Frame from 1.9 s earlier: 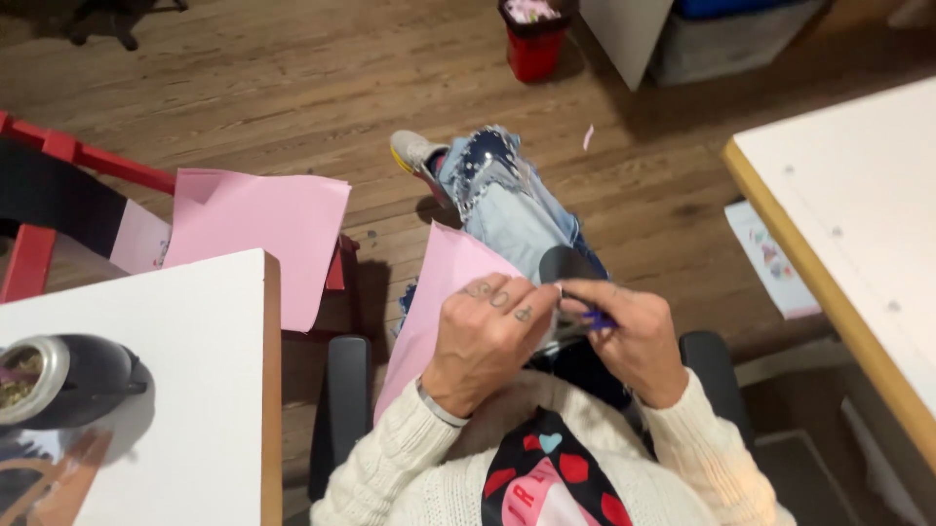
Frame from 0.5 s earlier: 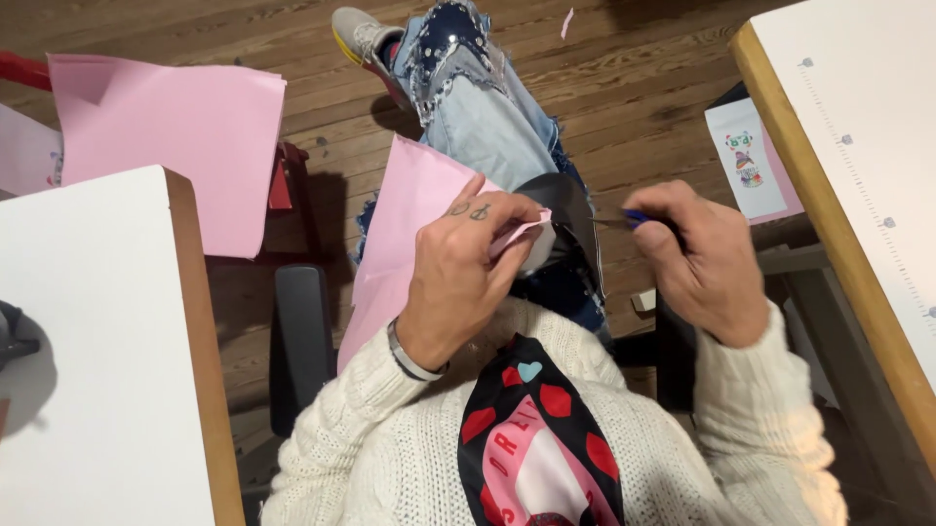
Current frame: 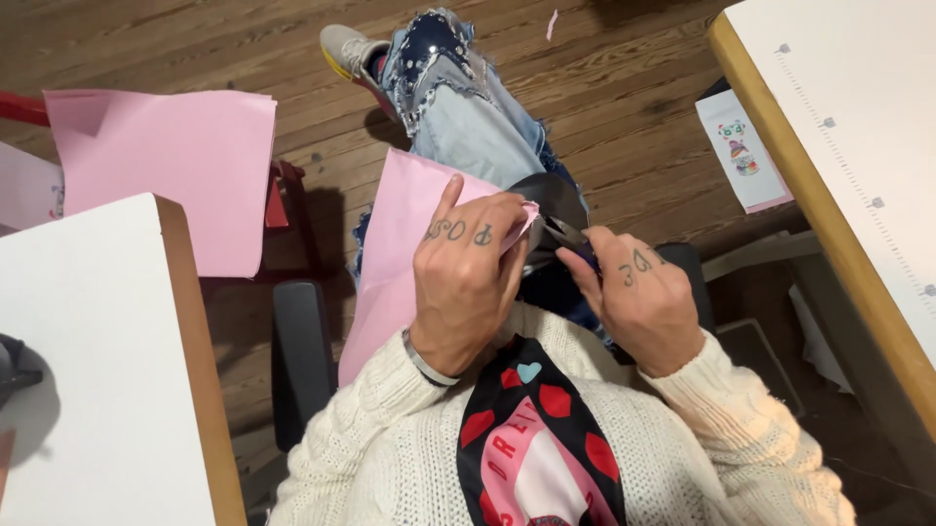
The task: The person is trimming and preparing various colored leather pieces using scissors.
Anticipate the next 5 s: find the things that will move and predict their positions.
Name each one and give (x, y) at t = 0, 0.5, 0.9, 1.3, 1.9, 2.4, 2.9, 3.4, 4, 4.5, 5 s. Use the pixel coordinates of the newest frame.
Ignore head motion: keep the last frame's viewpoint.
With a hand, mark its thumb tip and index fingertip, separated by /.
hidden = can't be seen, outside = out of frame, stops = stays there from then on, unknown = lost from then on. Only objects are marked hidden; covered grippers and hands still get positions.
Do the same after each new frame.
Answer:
pink leather piece with black strip: (409, 245) (418, 243) (414, 243) (417, 242) (416, 243) (400, 242) (401, 241) (423, 246) (436, 240) stops
blue-handled thread snips: (575, 241) (568, 225) (565, 221) (565, 220) (599, 232) (567, 227) (573, 208) (675, 232) (602, 280) (600, 275) (597, 262)
left hand: (529, 226)/(526, 211) (536, 203)/(537, 199) (535, 199)/(535, 199) (534, 200)/(537, 199) (530, 202)/(534, 204) (528, 221)/(527, 217) (512, 212)/(517, 216) (583, 312)/(548, 261) (564, 258)/(557, 257) stops
right hand: (571, 243)/(592, 223) (568, 229)/(593, 212) (573, 227)/(593, 208) (572, 231)/(594, 210) (580, 231)/(607, 202) (540, 227)/(533, 218) (554, 219)/(552, 208) (656, 225)/(685, 213) (592, 284)/(617, 282) (591, 277)/(617, 280) (586, 267)/(612, 271)

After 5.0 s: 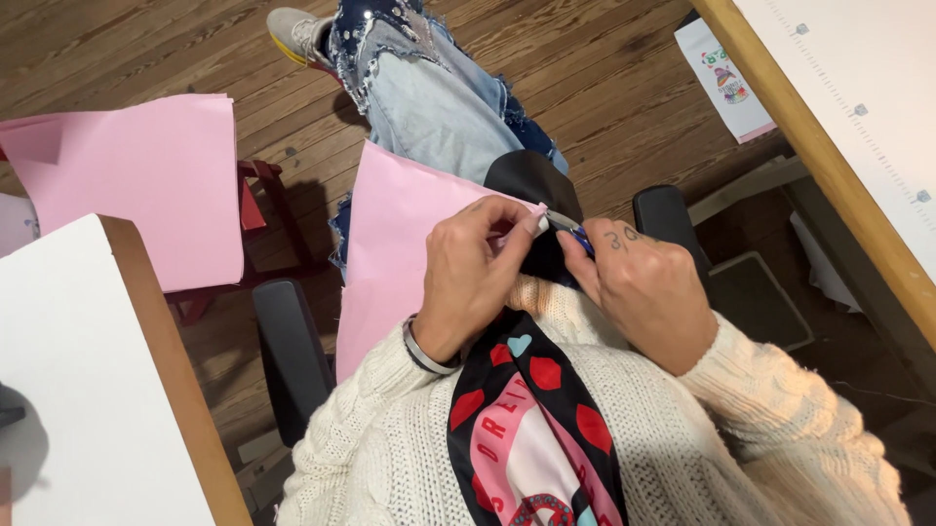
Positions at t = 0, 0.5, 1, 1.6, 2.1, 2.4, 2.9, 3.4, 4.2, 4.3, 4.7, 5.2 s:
pink leather piece with black strip: (405, 237) (400, 235) (419, 224) (420, 224) (421, 224) (422, 228) (421, 228) (422, 230) (423, 231) (423, 231) (424, 236) (411, 234)
blue-handled thread snips: (575, 231) (581, 231) (563, 208) (564, 211) (565, 211) (565, 204) (572, 206) (581, 213) (591, 209) (592, 210) (632, 181) (589, 193)
left hand: (535, 225)/(531, 230) (526, 205)/(529, 209) (545, 184)/(545, 178) (551, 188)/(549, 182) (551, 193)/(551, 189) (550, 198)/(550, 191) (539, 187)/(543, 186) (551, 189)/(553, 191) (558, 192)/(560, 195) (560, 193)/(562, 196) (557, 197)/(558, 198) (541, 199)/(542, 200)
right hand: (564, 238)/(592, 239) (603, 226)/(585, 264) (581, 197)/(558, 231) (582, 199)/(556, 235) (582, 200)/(558, 236) (577, 199)/(564, 238) (582, 215)/(572, 247) (569, 217)/(597, 218) (581, 216)/(614, 228) (583, 215)/(613, 227) (627, 199)/(651, 206) (550, 201)/(559, 192)

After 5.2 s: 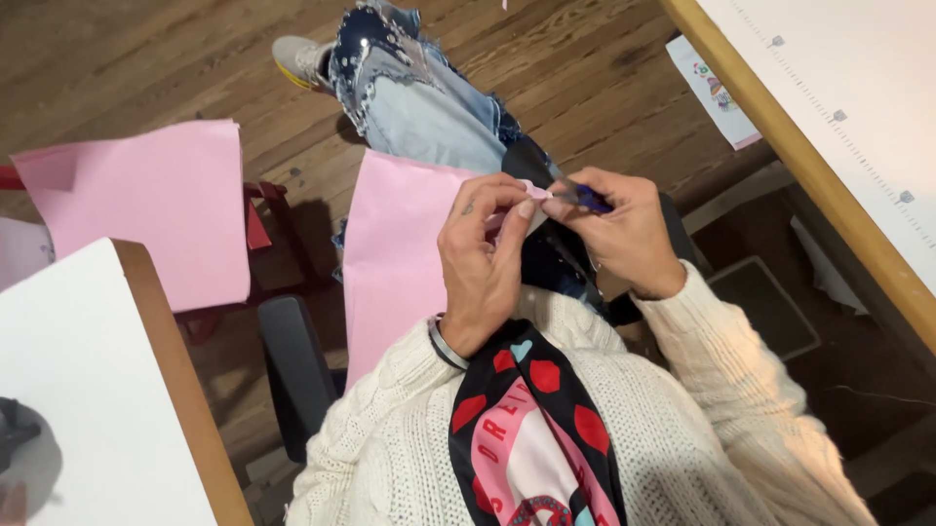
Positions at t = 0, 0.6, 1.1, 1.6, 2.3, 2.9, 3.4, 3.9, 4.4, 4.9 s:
pink leather piece with black strip: (409, 244) (388, 253) (389, 253) (401, 250) (408, 252) stops
blue-handled thread snips: (582, 197) (548, 208) (584, 188) (649, 238) (592, 241) (592, 238) (592, 239) (596, 247) (632, 259) (599, 247)
left hand: (534, 205)/(535, 206) (503, 209)/(497, 212) (503, 208)/(511, 217) (548, 230)/(545, 222) (550, 227)/(550, 233) (549, 229)/(552, 234) (552, 230)/(558, 233) (558, 230)/(573, 223) (554, 231)/(565, 225) (554, 230)/(550, 229)
right hand: (544, 207)/(553, 198) (513, 218)/(515, 211) (571, 198)/(566, 182) (636, 235)/(662, 216) (589, 253)/(614, 248) (586, 249)/(609, 246) (593, 250)/(611, 252) (602, 256)/(619, 260) (619, 268)/(626, 273) (593, 254)/(613, 242)

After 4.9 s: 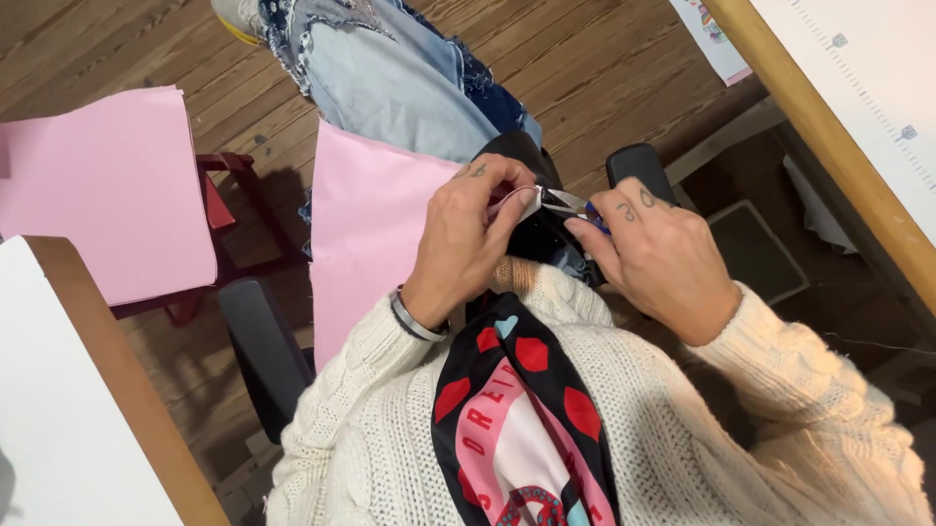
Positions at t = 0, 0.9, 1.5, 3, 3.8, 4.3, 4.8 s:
blue-handled thread snips: (582, 210) (568, 208) (563, 205) (557, 206) (554, 205) (550, 206) (588, 204)
left hand: (533, 194)/(528, 193) (529, 189)/(526, 194) (529, 191)/(526, 196) (527, 174)/(531, 176) (536, 184)/(537, 185) (529, 186)/(535, 185) (525, 186)/(524, 188)
right hand: (575, 219)/(597, 204) (568, 216)/(584, 201) (564, 214)/(577, 199) (571, 189)/(557, 226) (563, 193)/(553, 224) (575, 186)/(556, 216) (538, 202)/(551, 181)

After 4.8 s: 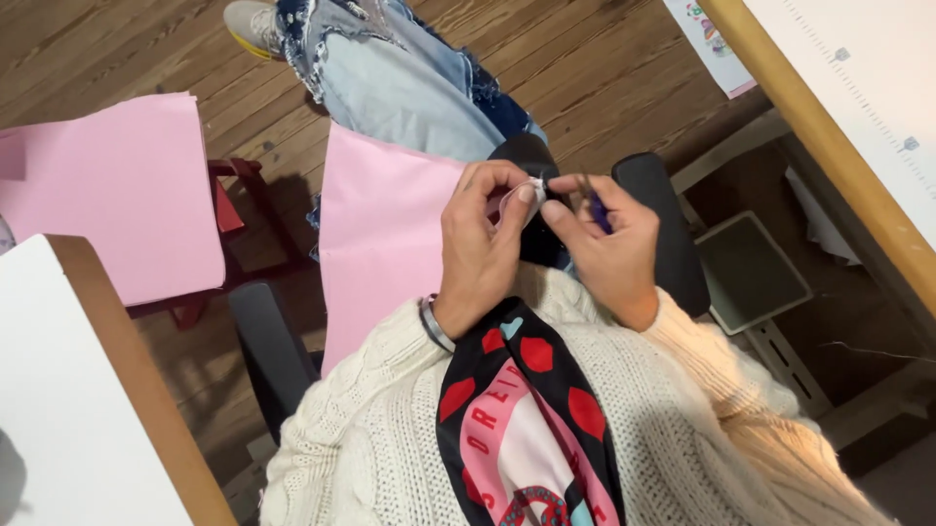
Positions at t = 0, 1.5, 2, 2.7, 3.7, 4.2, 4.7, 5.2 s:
pink leather piece with black strip: (395, 226) (387, 227) (380, 222) (387, 171) (404, 178) (405, 180) (399, 185) (397, 182)
blue-handled thread snips: (595, 206) (564, 192) (609, 212) (529, 95) (549, 128) (558, 123) (550, 119) (552, 116)
left hand: (534, 187)/(532, 189) (503, 188)/(511, 191) (524, 189)/(529, 189) (479, 66)/(483, 65) (525, 100)/(528, 95) (533, 104)/(535, 97) (521, 101)/(529, 101) (529, 103)/(535, 107)
right hand: (546, 204)/(559, 183) (537, 185)/(530, 184) (597, 215)/(618, 195) (544, 88)/(522, 128) (565, 115)/(539, 156) (569, 116)/(553, 155) (567, 116)/(549, 155) (566, 117)/(557, 154)

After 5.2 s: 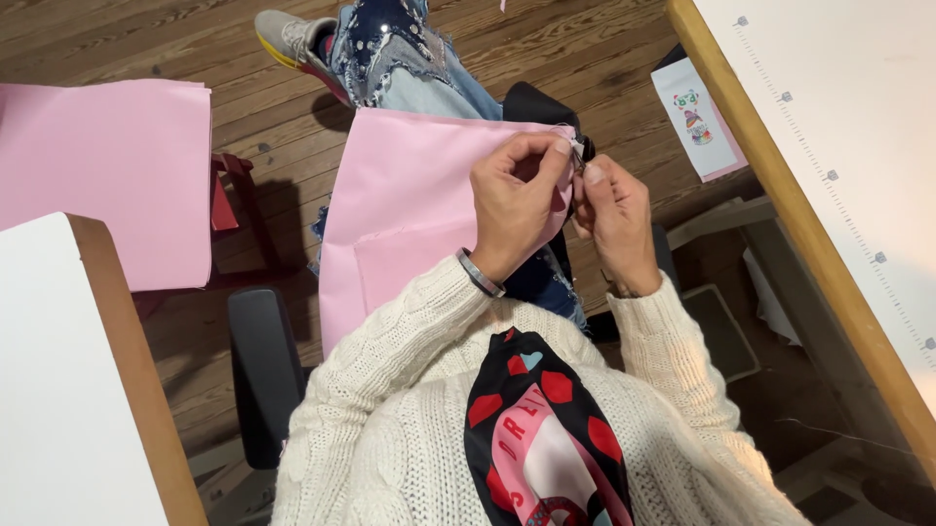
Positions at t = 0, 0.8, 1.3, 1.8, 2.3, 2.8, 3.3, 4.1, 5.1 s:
blue-handled thread snips: (579, 162) (593, 175) (588, 165) (608, 169) (619, 210) (617, 192) (616, 195) (623, 205) (619, 191)
left hand: (566, 147)/(571, 152) (573, 153)/(582, 157) (572, 154)/(578, 153) (591, 181)/(595, 181) (590, 178)/(593, 176) (589, 184)/(592, 183) (590, 187)/(594, 190) (593, 192)/(594, 195) (577, 185)/(580, 186)
right hand: (593, 165)/(577, 197) (603, 166)/(603, 208) (597, 177)/(579, 191) (636, 149)/(606, 189) (614, 207)/(644, 195) (625, 199)/(648, 191) (625, 199)/(647, 191) (623, 208)/(640, 198) (589, 188)/(592, 173)

